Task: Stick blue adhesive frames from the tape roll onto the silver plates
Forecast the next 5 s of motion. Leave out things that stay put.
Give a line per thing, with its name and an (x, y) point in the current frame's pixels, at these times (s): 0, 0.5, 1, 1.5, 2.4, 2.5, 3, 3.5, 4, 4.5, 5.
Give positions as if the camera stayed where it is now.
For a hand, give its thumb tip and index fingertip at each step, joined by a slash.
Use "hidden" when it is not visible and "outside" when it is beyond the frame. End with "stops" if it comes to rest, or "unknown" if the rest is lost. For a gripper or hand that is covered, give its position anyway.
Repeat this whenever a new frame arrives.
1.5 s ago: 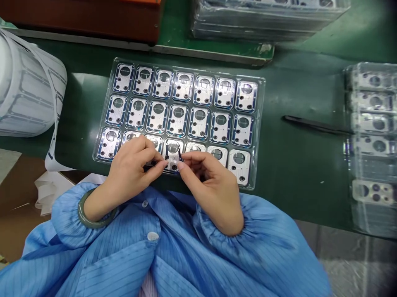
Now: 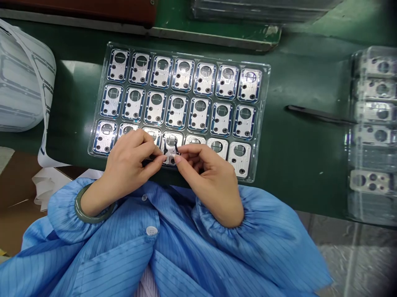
silver plate with holes: (172, 148) (172, 148) (172, 148) (172, 148) (172, 148) (172, 148) (173, 147) (183, 138) (189, 136) (177, 141) (170, 147)
blue adhesive frame: (171, 150) (171, 150) (170, 149) (171, 149) (170, 149) (170, 149) (171, 148) (181, 145) (187, 146) (175, 146) (168, 151)
left hand: (162, 154)/(158, 158) (162, 154)/(158, 158) (163, 156)/(158, 158) (163, 154)/(159, 155) (161, 157)/(160, 156) (160, 156)/(159, 156) (160, 154)/(159, 155) (162, 156)/(165, 153) (160, 162)/(157, 127) (162, 158)/(161, 146) (156, 160)/(159, 160)
right hand: (177, 158)/(176, 152) (178, 157)/(176, 152) (178, 157)/(175, 151) (179, 158)/(175, 151) (179, 160)/(173, 154) (179, 160)/(172, 153) (180, 160)/(174, 153) (189, 160)/(190, 149) (193, 162)/(200, 155) (183, 165)/(184, 158) (176, 170)/(175, 165)

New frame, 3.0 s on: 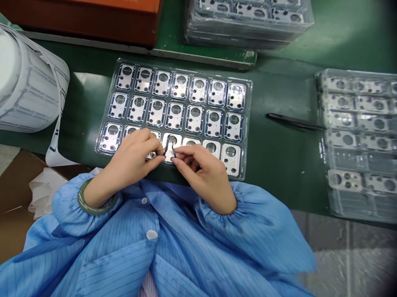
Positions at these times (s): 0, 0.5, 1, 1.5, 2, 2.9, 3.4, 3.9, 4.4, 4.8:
silver plate with holes: (172, 148) (181, 138) (187, 134) (175, 139) (168, 144) (160, 157) (155, 161) (150, 162) (149, 164) (149, 166)
blue adhesive frame: (170, 148) (179, 143) (185, 142) (174, 143) (168, 147) (162, 157) (157, 160) (152, 162) (152, 164) (152, 165)
left hand: (160, 154)/(159, 155) (162, 154)/(165, 151) (162, 156)/(159, 126) (163, 153)/(162, 143) (158, 154)/(161, 154) (152, 157)/(153, 160) (148, 160)/(157, 153) (144, 157)/(155, 158) (143, 156)/(154, 159) (143, 155)/(153, 161)
right hand: (178, 159)/(173, 152) (186, 157)/(187, 146) (189, 157)/(195, 148) (181, 161)/(182, 151) (175, 165)/(174, 157) (169, 175)/(166, 169) (170, 175)/(165, 168) (166, 175)/(160, 169) stops

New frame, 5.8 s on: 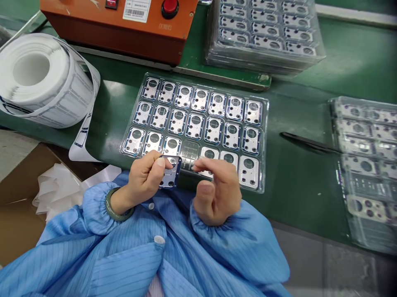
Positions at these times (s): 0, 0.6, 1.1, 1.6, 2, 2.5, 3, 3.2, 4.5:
silver plate with holes: (169, 172) (167, 172) (170, 177) (170, 179) (170, 180) (170, 181) (174, 183) (173, 180) (189, 151)
blue adhesive frame: (169, 172) (167, 172) (170, 177) (170, 179) (170, 180) (170, 181) (174, 183) (173, 180) (189, 151)
left hand: (163, 160)/(171, 168) (161, 158)/(168, 169) (167, 162)/(171, 174) (177, 167)/(171, 172) (175, 167)/(169, 175) (169, 166)/(172, 174) (174, 164)/(168, 174) (170, 161)/(166, 170) (164, 146)/(166, 150)

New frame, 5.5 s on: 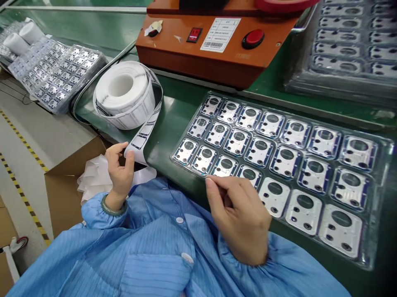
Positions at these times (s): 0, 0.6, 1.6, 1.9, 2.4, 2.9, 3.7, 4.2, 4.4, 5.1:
blue adhesive frame: (138, 144) (119, 144) (211, 180) (252, 199) (271, 206) (299, 220) (290, 207) stops
left hand: (131, 152)/(126, 144) (117, 143)/(118, 143) (196, 184)/(194, 167) (229, 201)/(232, 185) (246, 198)/(238, 187) (270, 207)/(259, 203) (268, 199)/(266, 201) (270, 201)/(264, 203) stops
right hand: (210, 183)/(208, 181) (201, 186)/(199, 185) (248, 203)/(236, 198) (262, 214)/(254, 210) (277, 227)/(278, 233) (302, 236)/(304, 240) (302, 216)/(301, 228) (296, 215)/(296, 228) (296, 215)/(296, 228) (293, 213)/(294, 227)

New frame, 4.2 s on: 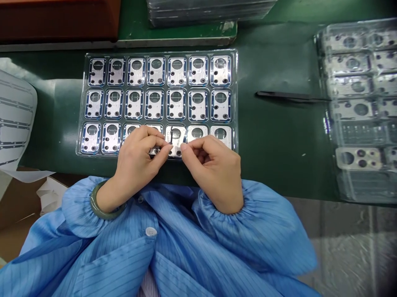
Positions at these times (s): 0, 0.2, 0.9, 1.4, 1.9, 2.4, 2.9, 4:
right hand: (184, 146)/(187, 157) (185, 146)/(187, 157) (182, 146)/(186, 157) (184, 145)/(186, 156) (182, 147)/(184, 156) (185, 151)/(184, 154) (187, 152)/(185, 157) (178, 152)/(185, 151)

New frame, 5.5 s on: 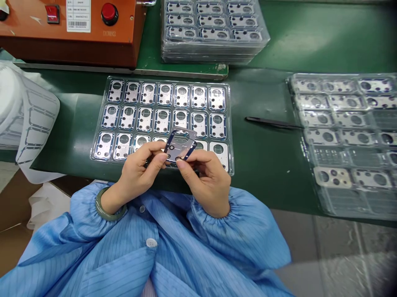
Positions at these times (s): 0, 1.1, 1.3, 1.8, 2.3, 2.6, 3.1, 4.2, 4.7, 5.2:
silver plate with holes: (181, 146) (162, 159) (161, 160) (157, 164) (156, 164) (156, 164) (154, 163) (161, 174) (163, 182) (164, 185)
blue adhesive frame: (180, 148) (163, 160) (162, 161) (158, 165) (156, 165) (156, 165) (153, 163) (161, 174) (163, 183) (164, 185)
left hand: (163, 157)/(165, 147) (152, 152)/(156, 156) (150, 154)/(157, 156) (147, 155)/(154, 157) (145, 150)/(149, 160) (146, 149)/(149, 159) (139, 147)/(145, 158) (155, 155)/(154, 167) (161, 161)/(157, 174) (166, 165)/(159, 176)
right hand: (179, 163)/(181, 161) (169, 171)/(171, 173) (168, 172)/(170, 174) (166, 174)/(168, 177) (173, 178)/(166, 177) (176, 184)/(168, 171) (169, 176)/(164, 171) (168, 169)/(170, 183) (174, 167)/(169, 179) (170, 164)/(170, 179)

